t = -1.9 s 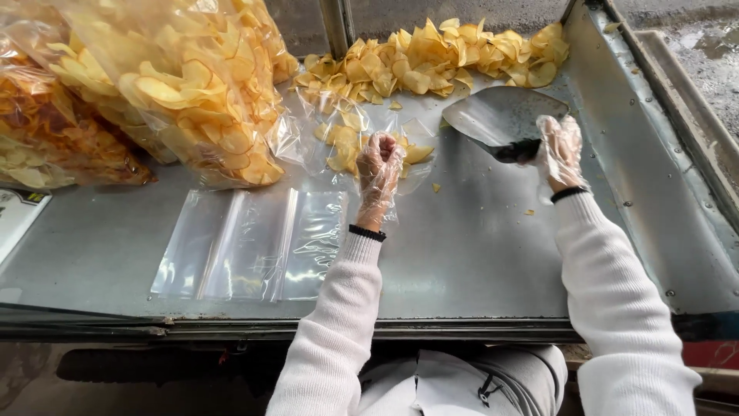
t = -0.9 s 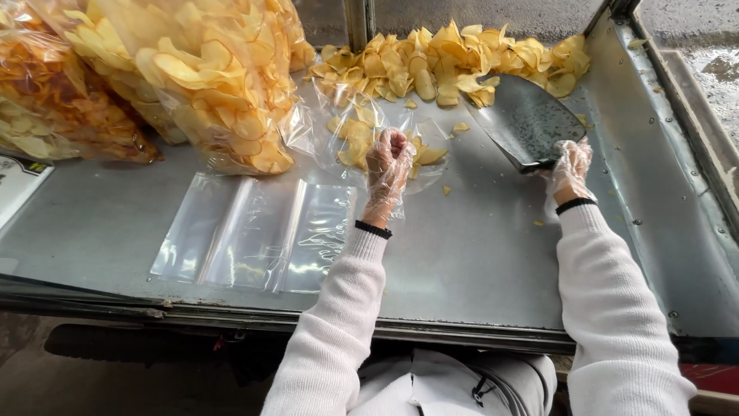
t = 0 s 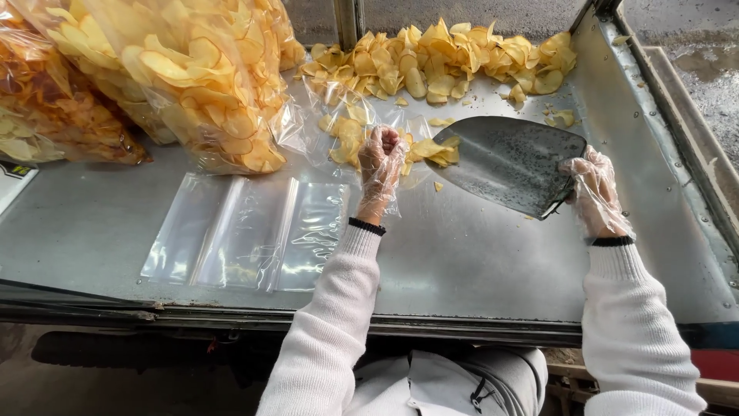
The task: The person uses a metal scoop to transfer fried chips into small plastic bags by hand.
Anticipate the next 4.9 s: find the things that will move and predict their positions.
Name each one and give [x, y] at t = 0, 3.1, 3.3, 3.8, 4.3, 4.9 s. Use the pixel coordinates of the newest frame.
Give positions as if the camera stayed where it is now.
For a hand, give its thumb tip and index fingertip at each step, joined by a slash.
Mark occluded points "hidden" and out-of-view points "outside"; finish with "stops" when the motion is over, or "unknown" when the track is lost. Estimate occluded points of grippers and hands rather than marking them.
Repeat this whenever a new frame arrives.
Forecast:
metal scoop: [510, 164] [513, 135] stops
small clear plastic bag of chips: [356, 136] [413, 171] [415, 159] [405, 154] [409, 159] [400, 166]
left hand: [403, 142]/[397, 139] [413, 61]/[415, 18] [379, 71]/[393, 52] [349, 129]/[408, 149] [365, 137]/[390, 142] [350, 127]/[366, 138]
right hand: [579, 159]/[562, 170] [428, 211]/[419, 140] [422, 214]/[418, 155] [412, 169]/[426, 148] [464, 144]/[443, 151] [438, 133]/[429, 132]

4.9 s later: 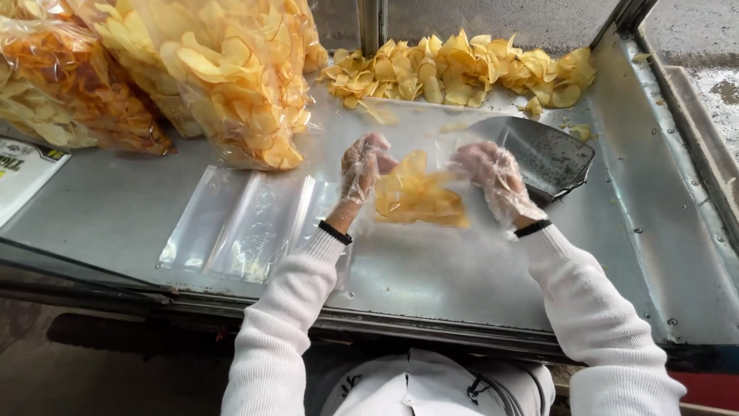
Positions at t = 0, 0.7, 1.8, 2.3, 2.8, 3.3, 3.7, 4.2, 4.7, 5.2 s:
small clear plastic bag of chips: [420, 176] [413, 182] [474, 102] [431, 123] [370, 177] [369, 179] [367, 180] [369, 179] [368, 176] [376, 178]
left hand: [373, 135]/[387, 146] [382, 140]/[388, 158] [466, 194]/[466, 199] [351, 177]/[351, 172] [382, 205]/[367, 196] [441, 203]/[439, 209] [455, 215]/[449, 216] [442, 194]/[437, 191] [453, 203]/[450, 201] [451, 204]/[440, 204]
right hand: [461, 145]/[452, 144] [459, 169]/[479, 129] [568, 26]/[547, 37] [578, 67]/[531, 66] [452, 215]/[446, 226] [441, 233]/[440, 233] [457, 209]/[451, 213] [472, 197]/[469, 193] [458, 201]/[480, 184] [453, 205]/[453, 199]

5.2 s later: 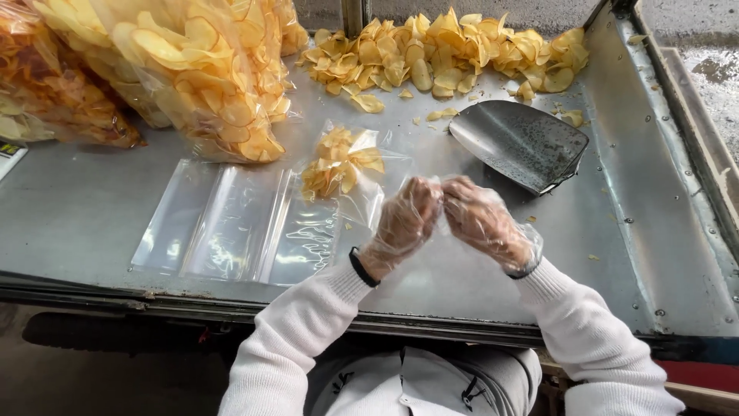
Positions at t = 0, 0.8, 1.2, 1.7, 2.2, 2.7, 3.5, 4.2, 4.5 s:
metal scoop: [520, 144] [520, 144] [520, 144] [547, 151] [574, 115] [537, 86] [554, 67] [550, 106] [537, 134]
small clear plastic bag of chips: [361, 173] [338, 169] [348, 168] [351, 167] stops
left hand: [440, 199]/[429, 199] [420, 180]/[415, 179] [408, 165]/[403, 159] [428, 188]/[427, 181] [428, 186]/[429, 185] [431, 190]/[427, 192] [428, 190]/[426, 191] [417, 156]/[413, 161] [419, 147]/[413, 149]
right hand: [442, 201]/[442, 194] [384, 215]/[378, 162] [574, 145]/[587, 145] [569, 187]/[583, 176] [571, 149]/[587, 148] [507, 131]/[530, 117] [528, 99]/[540, 105] [554, 164]/[574, 144] [592, 150]/[582, 144]

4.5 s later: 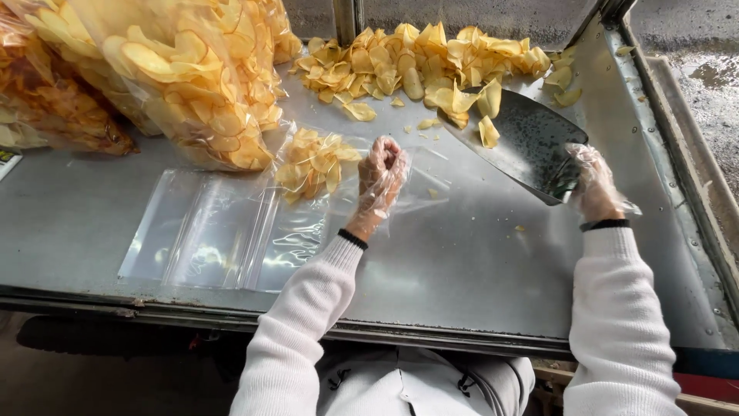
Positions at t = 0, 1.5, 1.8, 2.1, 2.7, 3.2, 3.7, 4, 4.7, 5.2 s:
metal scoop: [517, 141] [518, 197] [521, 194] [528, 193] [544, 182] [509, 152] [454, 113] [441, 103] [496, 114] [529, 199]
left hand: [404, 151]/[398, 154] [422, 172]/[416, 186] [423, 174]/[415, 188] [421, 173]/[413, 188] [417, 172]/[409, 183] [421, 170]/[411, 185] [418, 169]/[409, 182] stops
right hand: [579, 156]/[569, 150] [596, 197]/[585, 177] [592, 201]/[584, 181] [613, 190]/[585, 180] [617, 199]/[615, 179] [550, 160]/[565, 164] [463, 125]/[469, 131] [448, 121]/[454, 124] [533, 131]/[539, 131] [613, 196]/[599, 179]

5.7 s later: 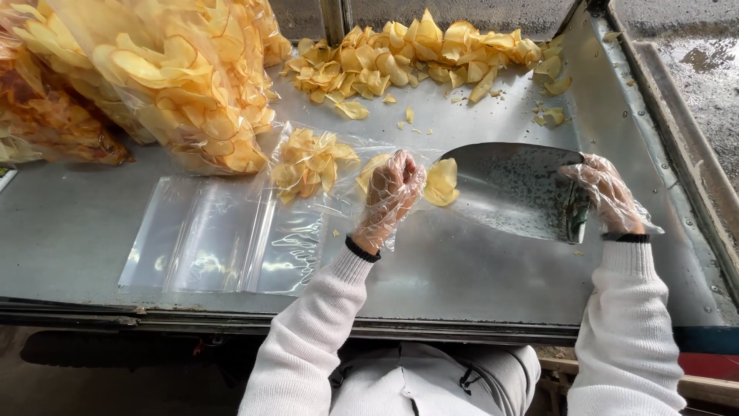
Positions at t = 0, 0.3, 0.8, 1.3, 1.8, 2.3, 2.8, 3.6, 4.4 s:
metal scoop: [514, 188] [512, 181] [522, 181] [541, 152] [512, 108] [496, 100] [482, 97] [532, 152] [516, 173]
left hand: [417, 168]/[410, 177] [416, 169]/[408, 177] [414, 163]/[405, 176] [410, 166]/[404, 177] [411, 165]/[403, 176] [408, 165]/[401, 175] [405, 162]/[398, 172] [400, 151]/[392, 163] [409, 166]/[403, 172]
right hand: [581, 179]/[571, 169] [586, 177]/[574, 168] [606, 183]/[598, 170] [593, 166]/[599, 162] [553, 119]/[570, 111] [535, 124]/[531, 107] [533, 115]/[535, 102] [598, 164]/[587, 147] [595, 154]/[595, 137]

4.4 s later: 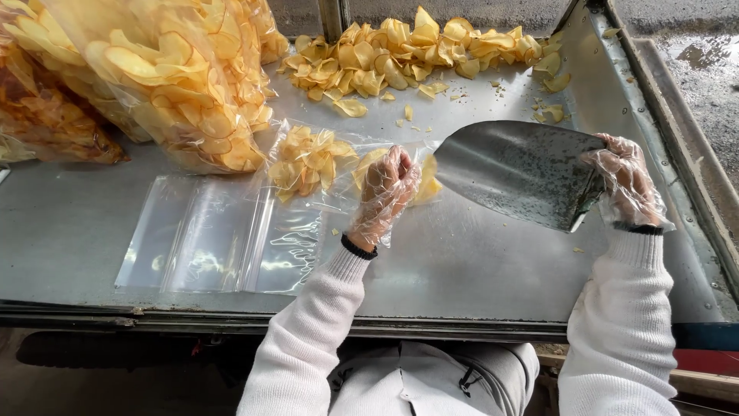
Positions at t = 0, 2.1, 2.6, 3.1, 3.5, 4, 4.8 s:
metal scoop: [520, 172] [540, 77] [549, 70] [558, 105] [533, 160] [514, 183] [515, 177]
left hand: [412, 166]/[407, 172] [404, 156]/[398, 166] [403, 153]/[397, 163] [404, 152]/[395, 164] [412, 155]/[402, 158] [416, 161]/[404, 165] [422, 173]/[410, 167]
right hand: [599, 153]/[600, 137] [518, 115]/[541, 113] [586, 109]/[557, 135] [558, 169]/[604, 121] [603, 185]/[592, 153] [594, 174]/[574, 162] [591, 175]/[588, 169]

